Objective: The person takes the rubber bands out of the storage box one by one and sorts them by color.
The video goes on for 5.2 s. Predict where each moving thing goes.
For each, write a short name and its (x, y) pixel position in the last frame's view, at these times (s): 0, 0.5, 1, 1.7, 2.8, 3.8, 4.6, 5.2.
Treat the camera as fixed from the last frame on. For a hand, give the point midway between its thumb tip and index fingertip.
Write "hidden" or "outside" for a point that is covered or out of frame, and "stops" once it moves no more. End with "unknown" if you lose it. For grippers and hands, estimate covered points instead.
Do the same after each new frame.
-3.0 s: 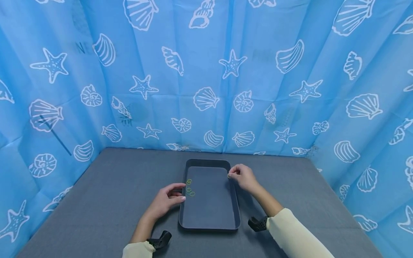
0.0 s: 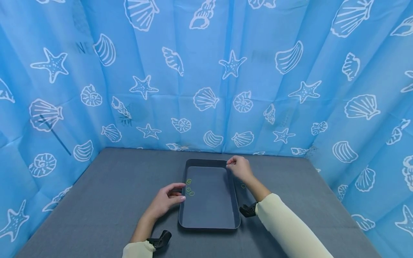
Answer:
yellow rubber band: (188, 189) (188, 189) (188, 189) (188, 189) (190, 189) (190, 189) (205, 176) (221, 177)
right hand: (232, 166) (218, 170) (203, 178) (193, 187) (195, 185) (195, 186) (210, 174) (226, 175)

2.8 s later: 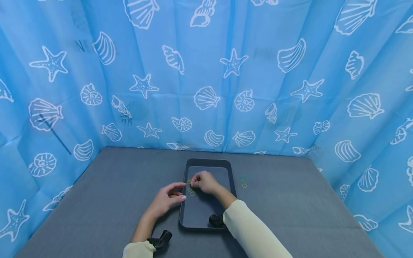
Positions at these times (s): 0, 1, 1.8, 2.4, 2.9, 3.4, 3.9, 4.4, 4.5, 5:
yellow rubber band: (190, 189) (191, 188) (206, 176) (222, 177) (237, 183) (247, 189) (251, 187) stops
right hand: (196, 185) (196, 186) (211, 174) (227, 175) (242, 180) (252, 186) (255, 186) (255, 185) stops

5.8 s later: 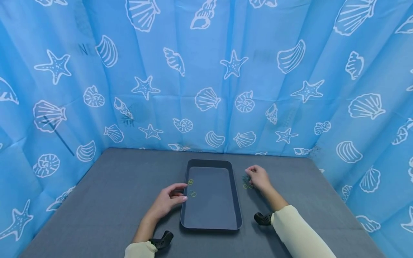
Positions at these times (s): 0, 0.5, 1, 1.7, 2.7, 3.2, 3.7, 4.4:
right hand: (251, 171) (239, 163) (225, 161) (208, 166) (196, 176) (194, 181) stops

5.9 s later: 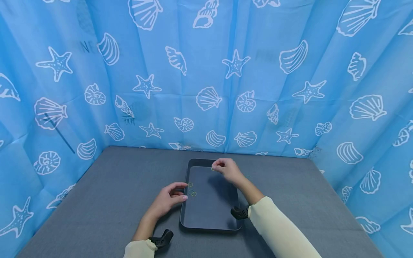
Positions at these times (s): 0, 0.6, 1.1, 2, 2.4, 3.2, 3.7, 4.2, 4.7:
yellow rubber band: (213, 170) (232, 176) (242, 185) (246, 190) stops
right hand: (217, 167) (236, 173) (246, 183) (250, 189) (250, 188) (250, 188) (250, 185) (245, 174) (232, 166)

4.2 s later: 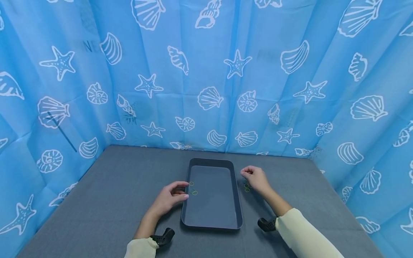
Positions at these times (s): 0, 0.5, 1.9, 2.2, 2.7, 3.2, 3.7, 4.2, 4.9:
yellow rubber band: (194, 192) (194, 192) (194, 192) (195, 192) (195, 193) (195, 193) (197, 190) (205, 181) (232, 177)
right hand: (246, 173) (233, 166) (201, 191) (200, 191) (200, 192) (200, 191) (202, 189) (210, 181) (237, 176)

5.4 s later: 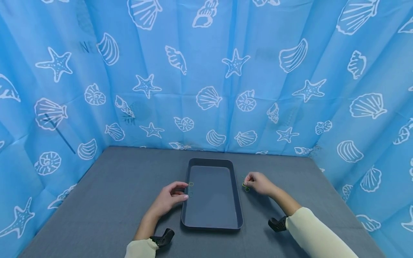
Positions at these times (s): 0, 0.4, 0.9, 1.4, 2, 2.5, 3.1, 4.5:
yellow rubber band: (245, 186) (251, 191) stops
right hand: (249, 184) (256, 190) (258, 189) (258, 188) (259, 181) (253, 168) (233, 161) (198, 179)

